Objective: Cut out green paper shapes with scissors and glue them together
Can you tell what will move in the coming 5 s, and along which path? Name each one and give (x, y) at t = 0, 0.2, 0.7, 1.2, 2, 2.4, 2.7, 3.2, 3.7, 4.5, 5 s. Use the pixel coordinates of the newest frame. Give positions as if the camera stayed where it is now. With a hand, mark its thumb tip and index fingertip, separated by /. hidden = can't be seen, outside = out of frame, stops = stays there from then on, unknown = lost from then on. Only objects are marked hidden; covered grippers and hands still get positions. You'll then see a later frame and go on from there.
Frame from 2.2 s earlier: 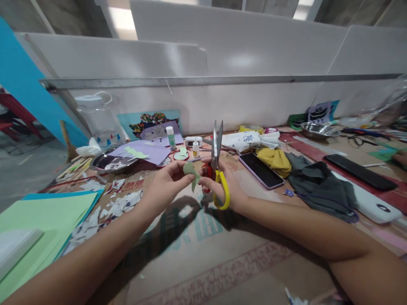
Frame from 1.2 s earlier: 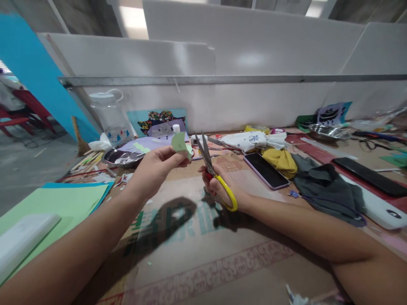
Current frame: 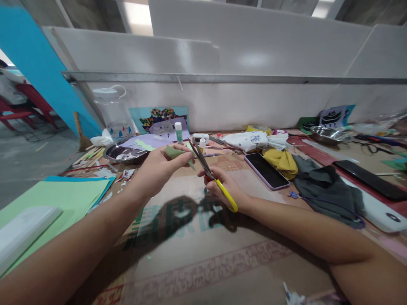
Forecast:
scissors with yellow and red handles: (210, 175) (210, 175) (208, 175) (208, 176) (208, 176) (208, 176) (215, 169) (216, 168) (222, 165) (209, 176) (209, 176)
small pointed green paper cutout: (177, 153) (176, 154) (175, 153) (174, 152) (173, 153) (173, 152) (176, 152) (188, 159) (199, 170) (191, 158) (191, 159)
left hand: (197, 153)/(192, 157) (195, 156)/(187, 154) (192, 156)/(182, 148) (189, 156)/(181, 141) (189, 156)/(181, 143) (191, 155)/(182, 143) (194, 155)/(186, 152) (200, 166)/(198, 149) (203, 170)/(199, 176) (193, 156)/(188, 161) (192, 155)/(187, 161)
right hand: (207, 184)/(200, 178) (206, 185)/(200, 180) (203, 188)/(199, 181) (199, 189)/(197, 182) (198, 189)/(198, 181) (200, 187)/(198, 180) (209, 173)/(203, 168) (206, 173)/(205, 166) (205, 174)/(210, 163) (205, 187)/(198, 182) (201, 187)/(199, 181)

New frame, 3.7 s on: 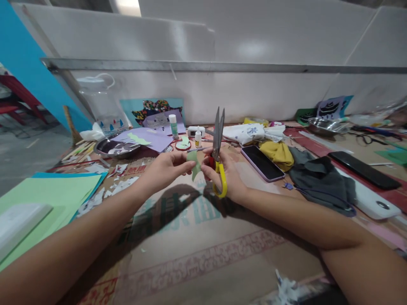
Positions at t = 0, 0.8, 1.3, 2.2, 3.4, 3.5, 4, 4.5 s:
scissors with yellow and red handles: (216, 157) (203, 169) (203, 168) (204, 165) (203, 169) (203, 169) (203, 170) (205, 166)
small pointed green paper cutout: (193, 163) (183, 150) (183, 151) (184, 148) stops
left hand: (197, 163)/(193, 169) (185, 147)/(180, 153) (185, 147)/(180, 154) (185, 146)/(184, 150) (180, 144)/(176, 149) (180, 143)/(176, 149) (181, 143)/(175, 148) (181, 141)/(179, 146)
right hand: (199, 166)/(205, 155) (197, 179)/(192, 175) (194, 180)/(193, 174) (198, 174)/(194, 169) (193, 181)/(192, 174) (193, 181)/(192, 175) (193, 182)/(193, 175) (201, 173)/(194, 169)

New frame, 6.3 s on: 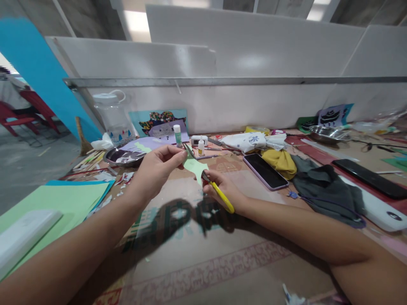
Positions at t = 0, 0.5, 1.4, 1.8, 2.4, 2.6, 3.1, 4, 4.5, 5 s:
scissors with yellow and red handles: (207, 177) (208, 177) (208, 177) (210, 170) (201, 173) (201, 173) (204, 171) stops
small pointed green paper cutout: (194, 166) (195, 166) (196, 165) (185, 154) (181, 150) (187, 151) (193, 158) (196, 179) (195, 176) (194, 176)
left hand: (188, 153)/(186, 158) (189, 153)/(185, 157) (190, 153)/(186, 156) (182, 145)/(178, 143) (175, 144)/(171, 139) (181, 148)/(180, 139) (190, 157)/(184, 157) (190, 183)/(187, 186) (187, 179)/(187, 179) (189, 178)/(184, 183)
right hand: (200, 189)/(196, 181) (202, 189)/(195, 181) (197, 189)/(196, 182) (200, 176)/(200, 166) (206, 178)/(201, 172) (206, 178)/(201, 172) (207, 174)/(203, 169) (200, 177)/(205, 181) (203, 173)/(206, 179) (203, 173)/(206, 178)

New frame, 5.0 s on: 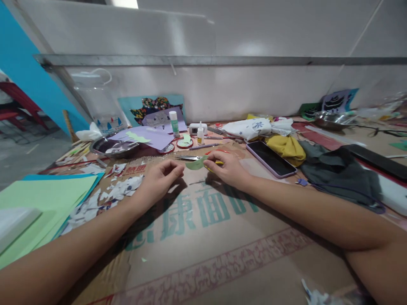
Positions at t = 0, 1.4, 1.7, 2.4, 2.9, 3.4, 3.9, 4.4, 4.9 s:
small pointed green paper cutout: (195, 164) (195, 164) (196, 165) (196, 169) (195, 167) (195, 166) (190, 182) (196, 179) (196, 177)
left hand: (189, 166)/(183, 173) (187, 170)/(184, 169) (189, 169)/(183, 173) (193, 174)/(188, 180) (191, 171)/(186, 174) (192, 168)/(187, 173) (191, 174)/(190, 177) (196, 175)/(191, 177) (193, 170)/(190, 174)
right hand: (204, 161)/(208, 166) (204, 161)/(208, 166) (204, 162)/(208, 166) (200, 168)/(203, 172) (201, 165)/(202, 168) (204, 161)/(204, 165) (198, 172)/(200, 176) (200, 169)/(201, 173) (198, 174)/(199, 176)

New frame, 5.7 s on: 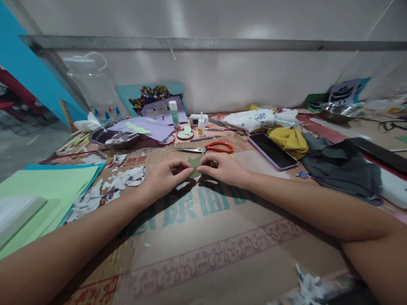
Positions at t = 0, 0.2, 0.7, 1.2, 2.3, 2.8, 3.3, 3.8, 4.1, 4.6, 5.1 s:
small pointed green paper cutout: (195, 167) (195, 166) (195, 163) (199, 171) (179, 149) (178, 137) stops
green paper cutout with legs: (137, 128) (137, 128) (137, 128) (137, 128) (137, 128) (137, 128) (136, 129) (154, 137) (168, 142) (200, 156) (192, 171)
left hand: (195, 169)/(192, 175) (194, 169)/(192, 175) (194, 171)/(193, 174) (197, 168)/(193, 178) (177, 151)/(176, 152) (172, 135)/(173, 134) (130, 137)/(133, 121) (143, 131)/(142, 132) (144, 134)/(142, 134) (190, 164)/(201, 148) (180, 164)/(181, 162)
right hand: (196, 168)/(200, 170) (197, 167)/(200, 169) (198, 165)/(201, 166) (205, 163)/(202, 169) (203, 165)/(195, 163) (202, 166)/(194, 164) (202, 166)/(194, 164) (202, 166)/(194, 165) (202, 167)/(195, 165) (196, 159)/(190, 167) (200, 165)/(198, 164)

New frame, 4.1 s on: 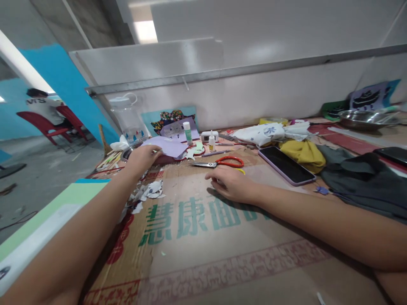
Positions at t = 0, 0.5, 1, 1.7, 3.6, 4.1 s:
green paper cutout with legs: (181, 160) (210, 173) (203, 187) (205, 181) (129, 140) (113, 150)
purple paper sheet: (168, 147) (168, 147) (168, 147) (168, 147) (137, 104) (204, 212)
left hand: (162, 152)/(161, 151) (201, 179)/(211, 164) (193, 179)/(194, 177) (199, 181)/(199, 189) (121, 142)/(122, 144) (128, 148)/(127, 146)
right hand: (213, 181)/(206, 180) (206, 175)/(201, 181) (211, 179)/(209, 179) (214, 170)/(213, 163) (177, 133)/(161, 126) (240, 251)/(221, 218)

